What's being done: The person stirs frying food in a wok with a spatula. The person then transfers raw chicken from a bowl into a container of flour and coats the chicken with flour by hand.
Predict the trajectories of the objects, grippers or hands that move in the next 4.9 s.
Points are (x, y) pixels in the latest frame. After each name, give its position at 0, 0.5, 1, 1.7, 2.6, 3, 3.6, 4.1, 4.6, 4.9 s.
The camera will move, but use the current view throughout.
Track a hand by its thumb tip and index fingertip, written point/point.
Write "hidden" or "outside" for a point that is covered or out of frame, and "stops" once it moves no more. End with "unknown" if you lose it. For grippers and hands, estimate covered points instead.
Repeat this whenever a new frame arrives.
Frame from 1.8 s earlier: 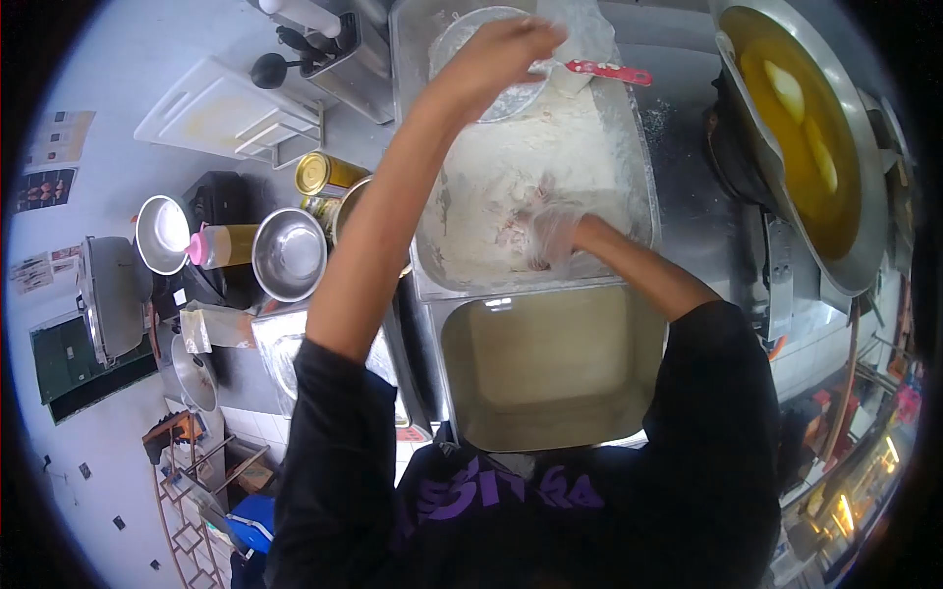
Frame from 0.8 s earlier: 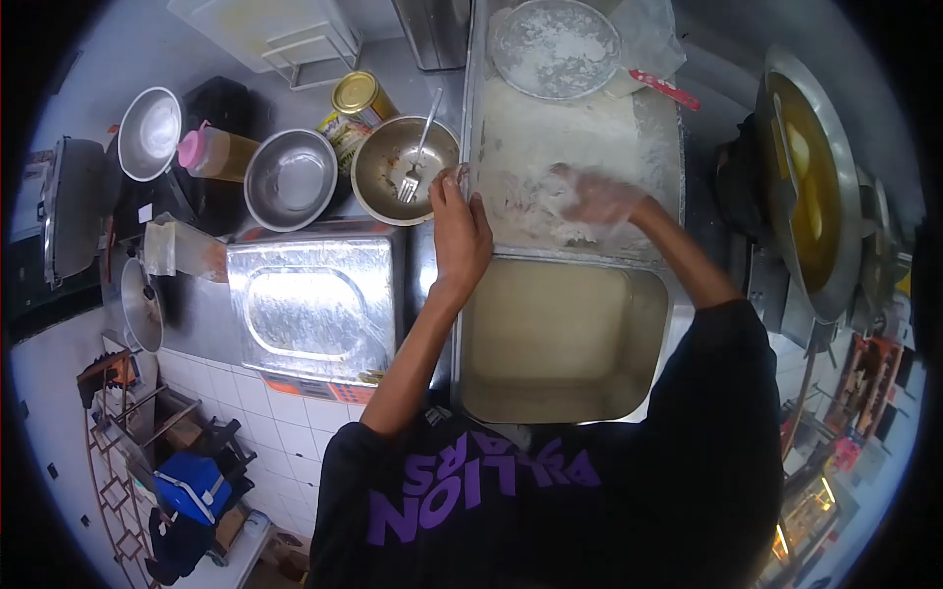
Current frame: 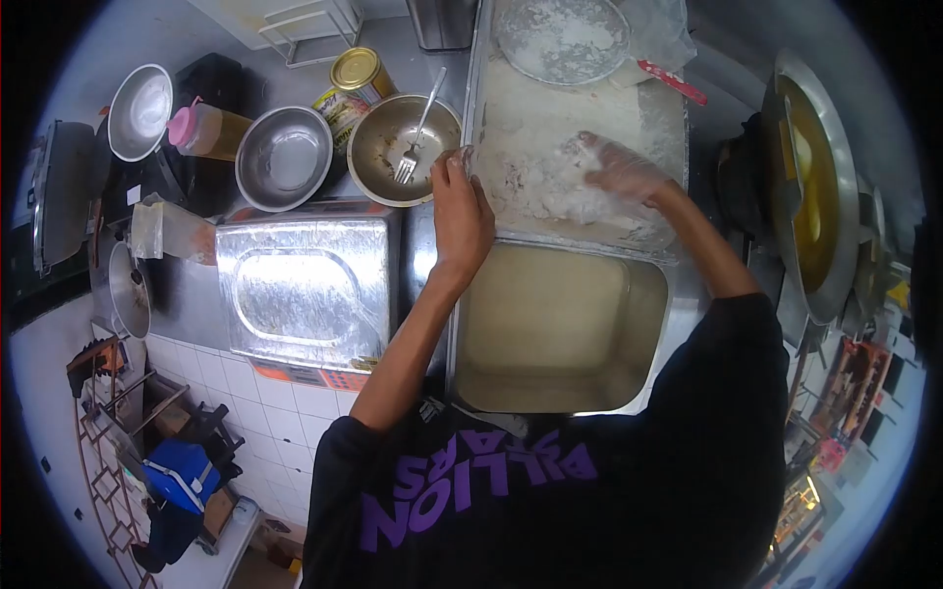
round mesh sieve with red handle: (561, 35) (561, 35) (561, 35) (561, 35) (561, 35) (566, 35) (562, 68) (567, 33) (571, 10) (544, 35)
raw chicken pieces: (557, 180) (537, 174) (543, 176) (508, 183) (519, 177) (541, 186) (573, 200) (534, 182) (505, 172) (499, 180)
left hand: (472, 183)/(466, 152) (471, 181)/(467, 150) (472, 183)/(469, 152) (473, 181)/(469, 151) (664, 63)/(655, 74) (665, 66)/(662, 77) (591, 119)/(586, 118) (524, 133)/(501, 118) (527, 78)/(493, 77) (507, 92)/(476, 104)
right hand: (574, 177)/(581, 144) (512, 214)/(520, 174) (553, 174)/(555, 171) (503, 200)/(506, 161) (562, 190)/(553, 169) (557, 186)/(550, 168) (570, 185)/(571, 154) (555, 190)/(566, 155) (488, 178)/(494, 150) (483, 187)/(483, 163)

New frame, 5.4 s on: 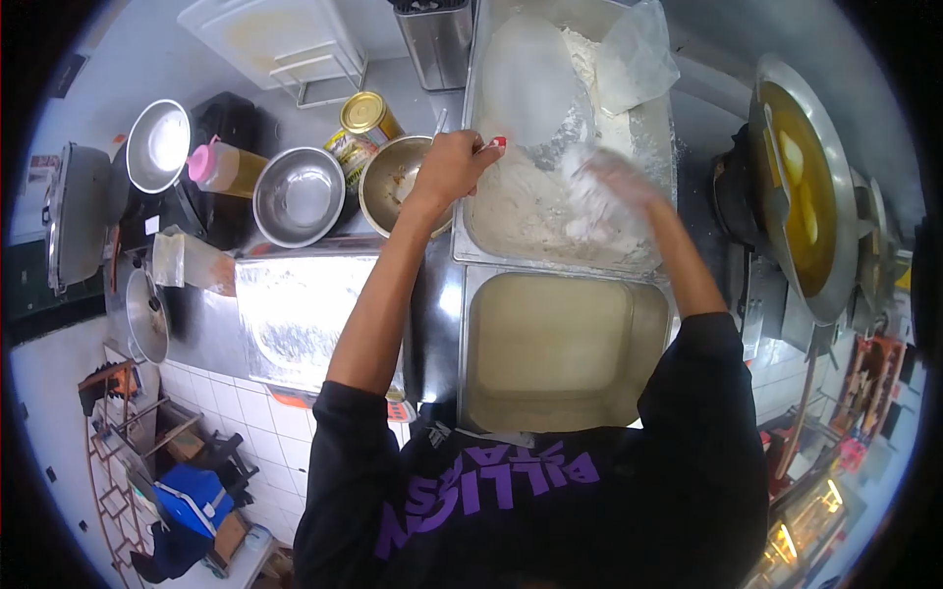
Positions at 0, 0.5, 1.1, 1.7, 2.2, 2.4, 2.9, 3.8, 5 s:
round mesh sieve with red handle: (530, 81) (541, 111) (537, 112) (537, 112) (539, 112) (539, 113) (537, 110) (558, 137) (583, 168)
shiny steel bowl: (299, 196) (299, 196) (299, 196) (299, 196) (299, 196) (299, 196) (299, 196) (299, 196) (274, 210)
raw chicken pieces: (592, 199) (543, 115) (535, 113) (535, 113) (539, 112) (538, 113) (537, 110) (561, 136) (583, 167)
left hand: (501, 150)/(478, 167) (501, 148)/(478, 168) (499, 147)/(476, 168) (506, 145)/(475, 168) (501, 146)/(475, 168) (501, 147)/(476, 168) (502, 145)/(476, 169) (459, 234)/(455, 225) (238, 275)/(223, 263)
right hand: (580, 163)/(568, 163) (591, 126)/(594, 118) (573, 232)/(575, 226) (498, 224)/(498, 200) (517, 226)/(525, 221) (520, 252)/(520, 228) (579, 181)/(575, 170) (587, 184)/(569, 187) (603, 251)/(589, 240)

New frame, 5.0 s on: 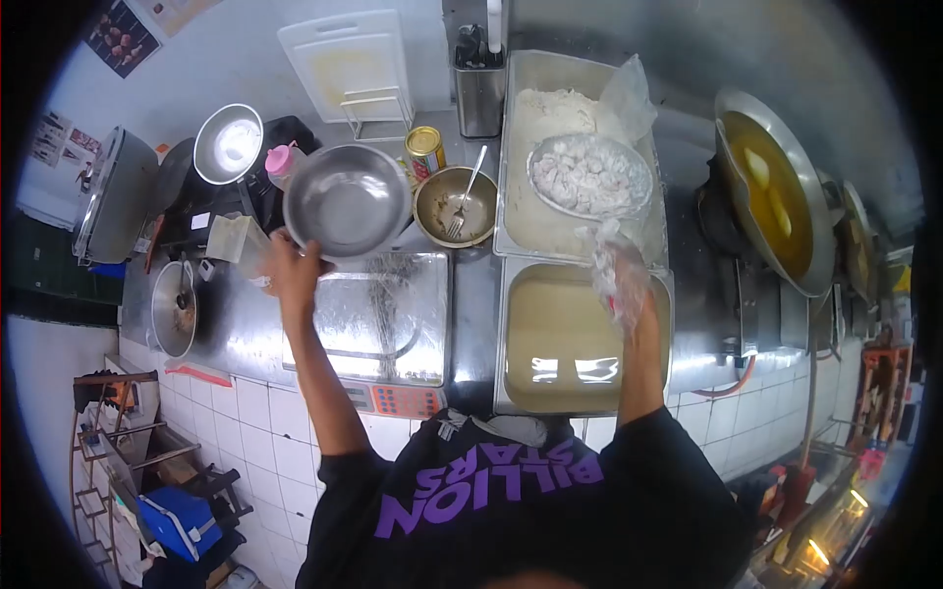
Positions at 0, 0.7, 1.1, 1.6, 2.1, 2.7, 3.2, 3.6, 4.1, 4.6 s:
round mesh sieve with red handle: (589, 177) (630, 148) (617, 151) (612, 143) (628, 129) (572, 102) (577, 129) (579, 147) stops
shiny steel bowl: (348, 202) (548, 184) (566, 183) (573, 186) (565, 186) (493, 214) (488, 234) (493, 253) (497, 261) (494, 274)
black ladle: (471, 53) (471, 53) (471, 53) (471, 53) (471, 53) (471, 53) (471, 53) (471, 53) (474, 23) (646, 225)
raw chicken pieces: (589, 178) (628, 153) (610, 162) (584, 186) (572, 186) (507, 209) (498, 227) (498, 245) (497, 254) (496, 271)
left hand: (315, 239)/(301, 229) (536, 204)/(519, 189) (567, 197)/(552, 186) (569, 202)/(552, 188) (551, 208)/(533, 193) (472, 249)/(454, 235) (461, 273)/(443, 260) (466, 297)/(449, 280) (467, 308)/(449, 288) (463, 319)/(447, 299)
right hand: (609, 238)/(598, 234) (653, 257)/(646, 254) (645, 261)/(647, 255) (648, 267)/(654, 239) (656, 258)/(659, 230) (605, 164)/(612, 159) (624, 174)/(633, 171) (525, 92)/(533, 72) (452, 36)/(470, 43) (664, 252)/(662, 233)

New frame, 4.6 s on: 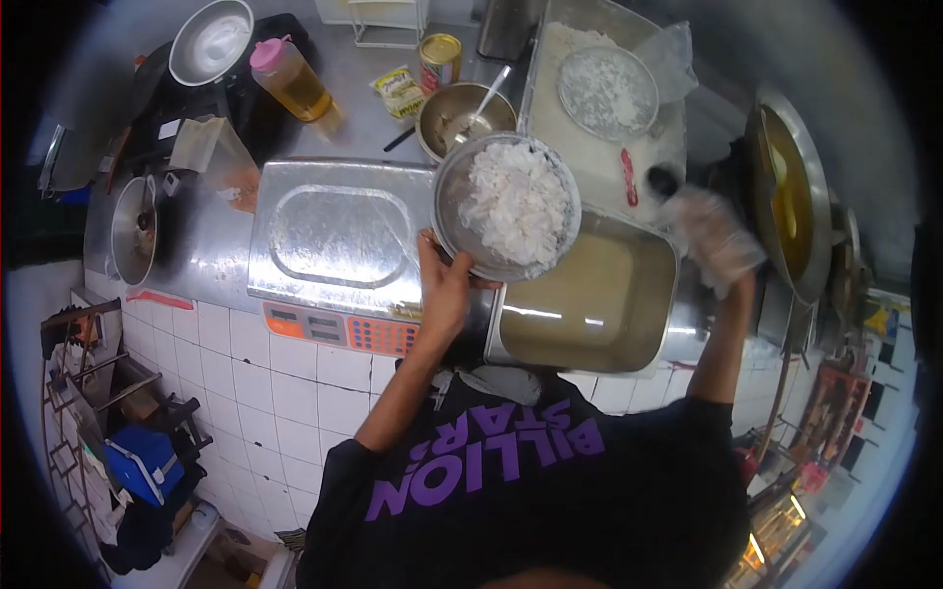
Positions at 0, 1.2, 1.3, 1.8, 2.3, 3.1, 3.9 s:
shiny steel bowl: (505, 206) (519, 269) stops
black ladle: (669, 188) (605, 271) (586, 261) (593, 283) (613, 266) (581, 280) (622, 254)
raw chicken pieces: (516, 203) (522, 266) (525, 270) (523, 271) (520, 268) stops
left hand: (471, 253)/(453, 228) (475, 309)/(459, 278) stops
right hand: (686, 221)/(686, 202) (630, 322)/(631, 299) (621, 319)/(621, 300) (612, 314)/(616, 303) (633, 325)/(633, 307) (606, 313)/(605, 305) (642, 310)/(641, 295)

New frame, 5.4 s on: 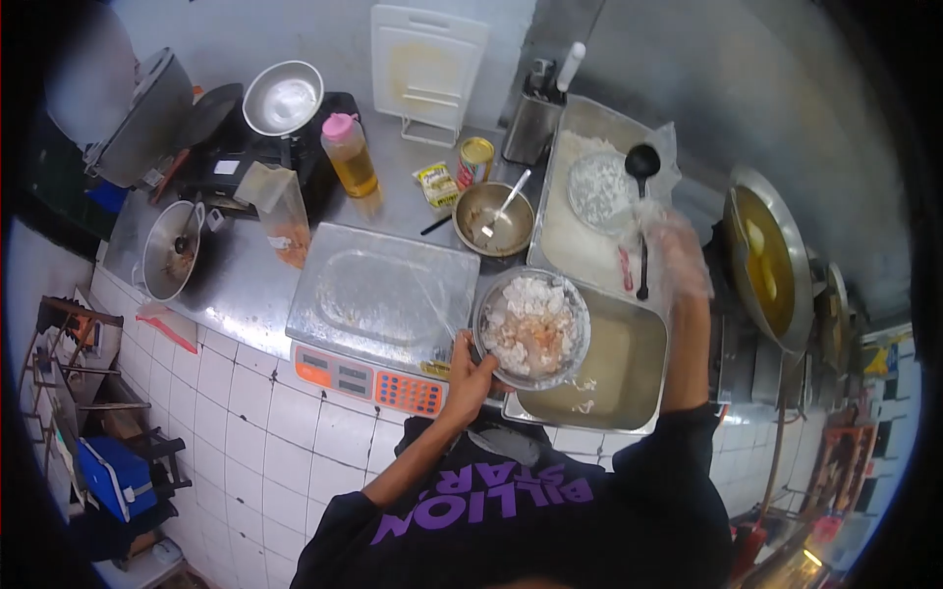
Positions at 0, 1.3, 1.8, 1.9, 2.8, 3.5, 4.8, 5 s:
black ladle: (642, 174) (537, 73) hidden hidden hidden hidden hidden hidden
right hand: (650, 228)/(645, 218) (526, 89)/(545, 98) (527, 355)/(533, 300) (518, 355)/(523, 302) (546, 357)/(527, 331) (533, 335)/(517, 308) (533, 357)/(516, 335) (556, 363)/(542, 325)

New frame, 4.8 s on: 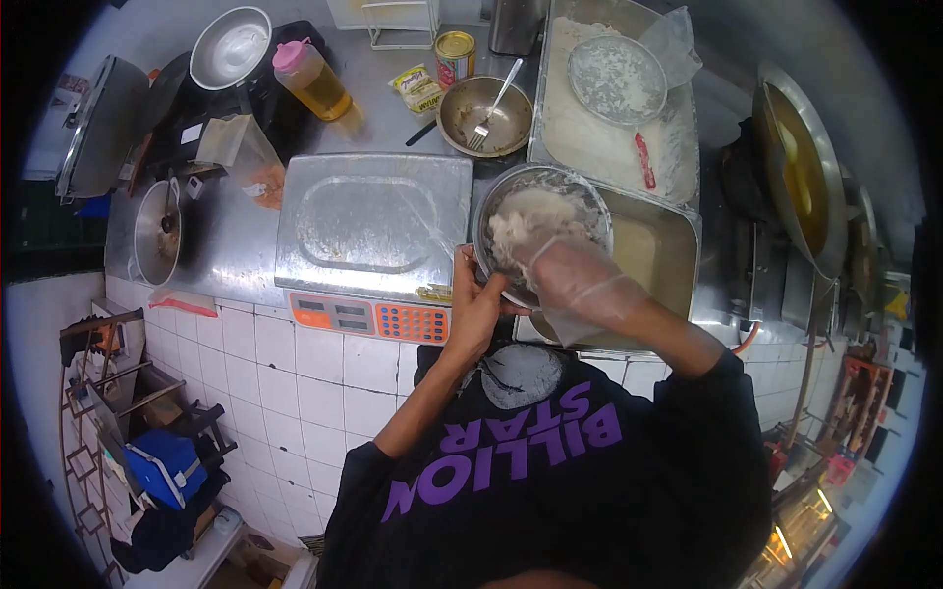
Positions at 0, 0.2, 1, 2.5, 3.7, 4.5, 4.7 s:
shiny steel bowl: (542, 236) (539, 236) (537, 234) (593, 111) (595, 83) (366, 109) (366, 111)
raw chicken pieces: (530, 231) (523, 246) (519, 240) (577, 162) (610, 153) stops
left hand: (504, 276)/(492, 247) (503, 278)/(490, 249) (506, 277)/(489, 248) (550, 138)/(540, 110) (555, 95)/(540, 73) (332, 127)/(320, 123) (331, 127)/(320, 124)
right hand: (541, 275)/(519, 250) (568, 285)/(546, 239) (551, 242)/(532, 219) (558, 141)/(558, 137) (610, 133)/(610, 127) (655, 117)/(640, 122) (670, 110)/(639, 119)

